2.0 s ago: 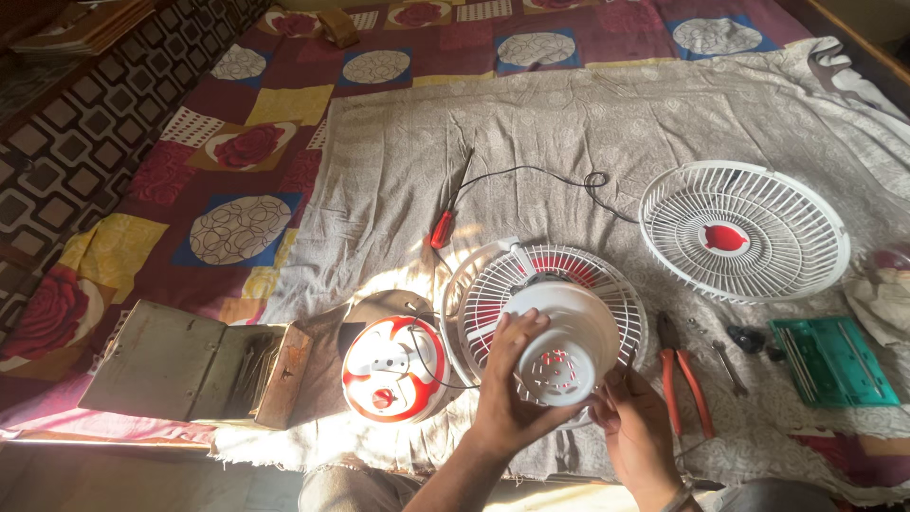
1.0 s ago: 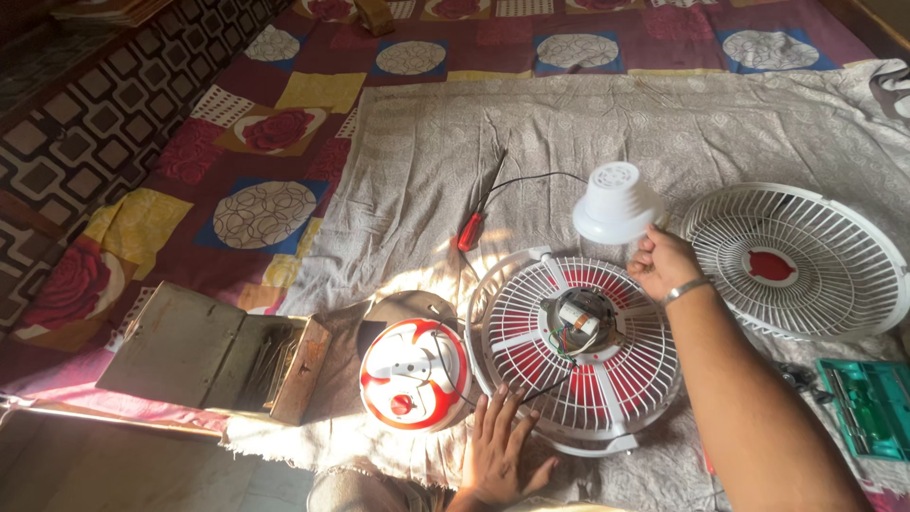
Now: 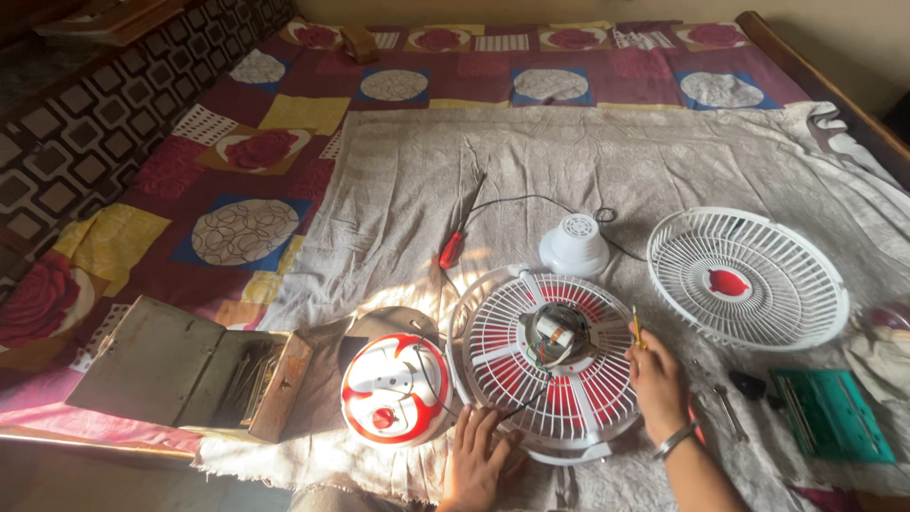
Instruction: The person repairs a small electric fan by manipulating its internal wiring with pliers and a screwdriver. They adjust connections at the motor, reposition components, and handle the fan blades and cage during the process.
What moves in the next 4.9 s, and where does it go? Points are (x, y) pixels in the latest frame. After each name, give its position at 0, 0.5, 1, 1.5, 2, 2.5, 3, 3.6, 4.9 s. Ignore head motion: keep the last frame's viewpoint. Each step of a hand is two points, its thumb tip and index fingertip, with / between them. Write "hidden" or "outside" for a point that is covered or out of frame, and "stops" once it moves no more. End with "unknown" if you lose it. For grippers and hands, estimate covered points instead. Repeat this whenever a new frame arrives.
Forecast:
small yellow screwdriver: (637, 334) (607, 403) (601, 404) (608, 411) (614, 372) (620, 380) stops
red-handled pliers: (692, 410) (692, 410) (692, 410) (692, 410) (692, 410) (659, 394) (676, 398) (698, 420) (536, 420)
thin black wire: (523, 405) (523, 405) (523, 405) (523, 405) (534, 403) (531, 396) (529, 394) (532, 389) (528, 385)
left hand: (512, 450)/(519, 430) (527, 468)/(513, 428) (524, 468)/(511, 421) (515, 439)/(515, 413) (540, 407)/(535, 405) (530, 408)/(526, 403) (532, 405)/(523, 408) (528, 399)/(530, 394) (529, 416)/(529, 398)
right hand: (638, 348)/(631, 332) (603, 410)/(609, 397) (601, 418)/(606, 402) (603, 420)/(608, 404) (609, 376)/(621, 377) (653, 402)/(676, 393) (679, 424)/(700, 412) (702, 438)/(696, 428) (570, 432)/(551, 437)

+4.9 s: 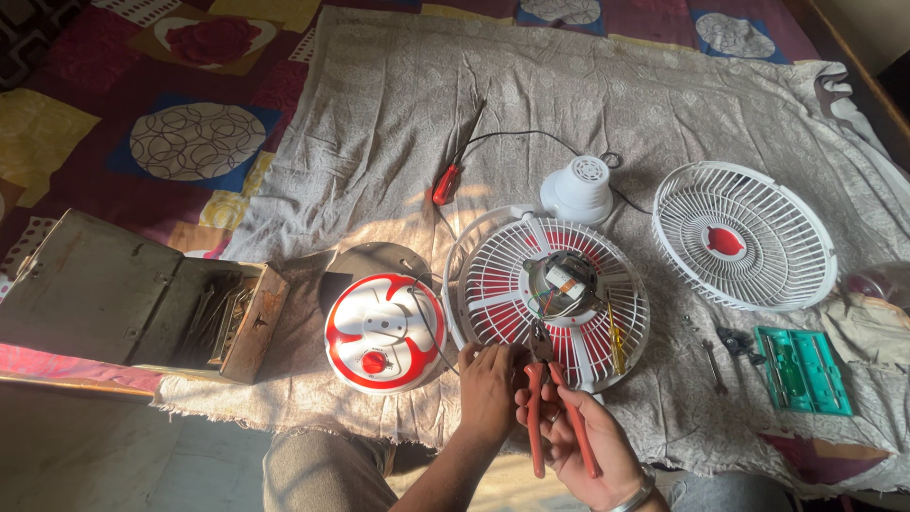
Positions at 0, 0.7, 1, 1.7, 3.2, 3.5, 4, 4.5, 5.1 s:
red-handled pliers: (549, 387) (557, 404) (565, 411) (598, 414) (576, 420) (565, 407) (565, 403) (601, 426) (617, 403)
left hand: (520, 373)/(522, 354) (523, 364)/(520, 354) (526, 367)/(523, 356) (526, 363)/(523, 355) (525, 363)/(521, 355) (520, 364)/(516, 361) (526, 367)/(521, 358) (518, 356)/(515, 351) (511, 350)/(505, 346)
right hand: (565, 392)/(545, 396) (570, 402)/(562, 422) (577, 415)/(546, 411) (610, 415)/(597, 432) (593, 421)/(557, 408) (582, 409)/(545, 392) (581, 405)/(550, 402) (613, 429)/(600, 449) (623, 428)/(634, 412)

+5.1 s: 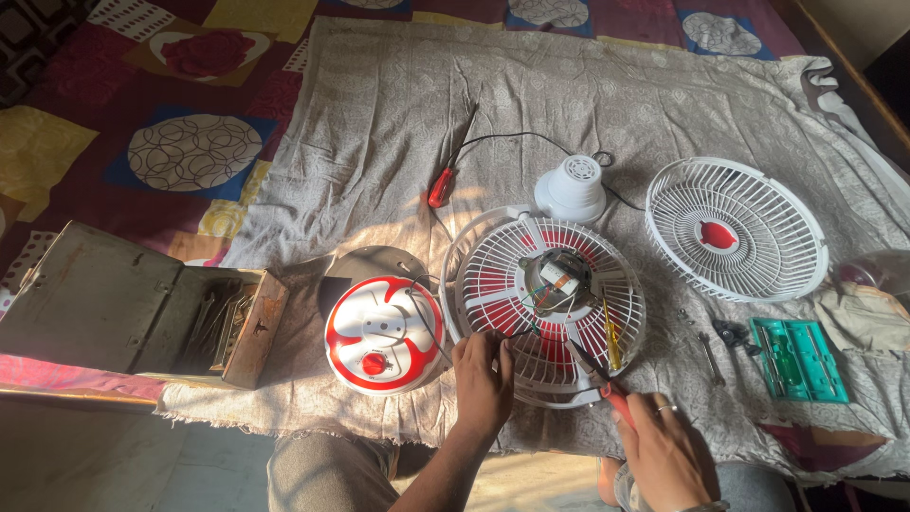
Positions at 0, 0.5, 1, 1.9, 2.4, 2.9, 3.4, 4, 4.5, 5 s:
red-handled pliers: (611, 394) (607, 419) (605, 419) (605, 418) (604, 418) (600, 413) (602, 412) (603, 412) (611, 413) (621, 403)
right hand: (619, 420)/(630, 403) (613, 427)/(603, 416) (628, 446)/(599, 427) (644, 443)/(587, 429) (606, 440)/(595, 416) (592, 439)/(614, 408) (594, 432)/(611, 427) (592, 429)/(612, 411) (589, 429)/(625, 417) (624, 417)/(635, 394)

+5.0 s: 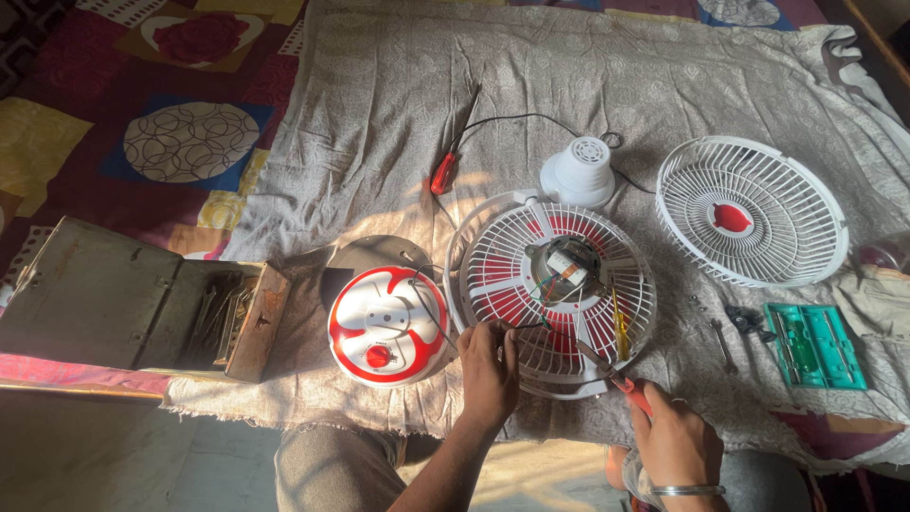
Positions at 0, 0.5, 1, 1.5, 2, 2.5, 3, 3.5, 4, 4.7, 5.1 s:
red-handled pliers: (630, 391) (650, 393) (660, 386) (601, 335) (600, 333) (604, 328) (604, 325) (607, 321) (635, 354) (606, 423) (571, 411)
left hand: (513, 334)/(509, 333) (500, 332)/(497, 330) (498, 333)/(494, 329) (509, 338)/(502, 336) (552, 346)/(550, 329) (544, 347)/(548, 333) (546, 348)/(548, 335) (545, 347)/(546, 337) (554, 366)/(553, 346) (533, 338)/(537, 324) (538, 344)/(538, 330)
right hand: (633, 405)/(645, 382) (636, 397)/(673, 388) (631, 376)/(641, 384) (569, 329)/(582, 323) (566, 328)/(586, 319) (569, 323)/(592, 320) (569, 322)/(588, 317) (576, 314)/(595, 309) (607, 344)/(613, 337) (602, 404)/(575, 405) (569, 401)/(543, 399)

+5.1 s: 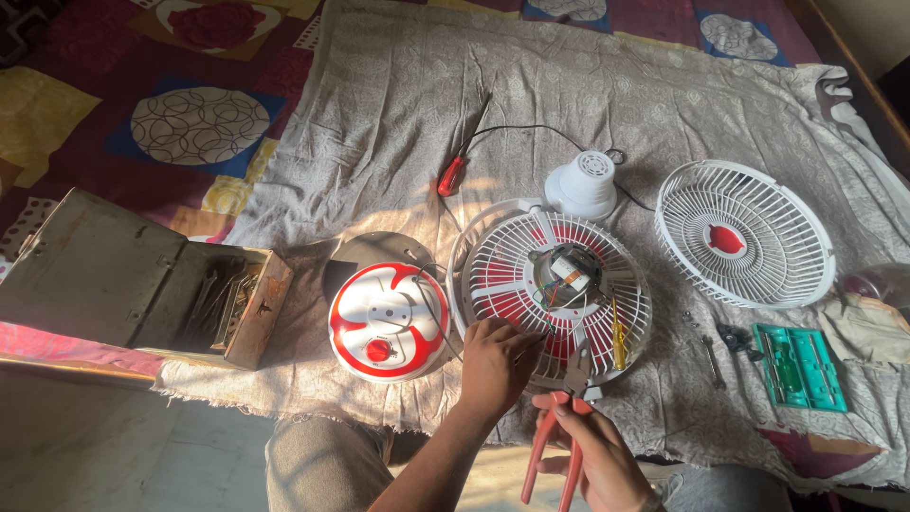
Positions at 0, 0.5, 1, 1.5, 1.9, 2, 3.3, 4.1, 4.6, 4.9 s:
red-handled pliers: (567, 415) (540, 379) (555, 370) (568, 392) (580, 398) (580, 394) (583, 377) (584, 369) (599, 400) (596, 405)
thin black wire: (540, 336) hidden hidden hidden (537, 308) stops
left hand: (539, 347)/(540, 333) (533, 353)/(532, 337) (533, 351)/(538, 332) (541, 344)/(540, 331) (534, 314)/(532, 296) (538, 307)/(535, 284) (543, 303)/(539, 300) (542, 300)/(537, 296) stops
right hand: (567, 405)/(540, 402) (545, 368)/(524, 368) (558, 352)/(535, 362) (571, 378)/(546, 390) (585, 384)/(555, 395) (586, 382)/(557, 394) (589, 367)/(563, 377) (583, 373)/(576, 377) (574, 400)/(589, 390) (576, 401)/(577, 399)

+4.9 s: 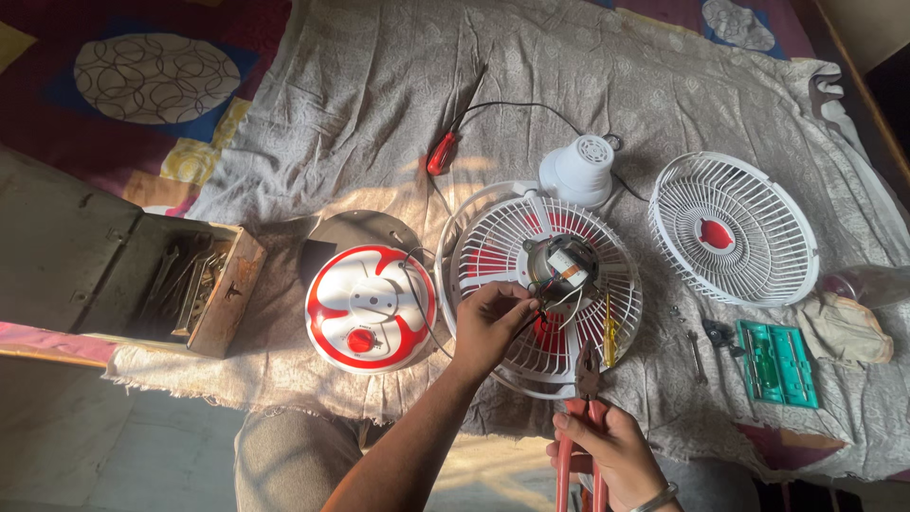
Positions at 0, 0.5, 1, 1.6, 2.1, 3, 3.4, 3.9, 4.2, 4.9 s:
red-handled pliers: (584, 420) (564, 396) (565, 392) (564, 393) (559, 404) (561, 401) (568, 405) (561, 401) stops
right hand: (565, 416)/(564, 412) (569, 396)/(549, 388) (568, 396)/(550, 387) (574, 392)/(562, 384) (541, 413)/(542, 403) (555, 411)/(552, 394) (572, 398)/(551, 396) (564, 390)/(541, 394) (564, 387)/(543, 394) (550, 405)/(543, 389)

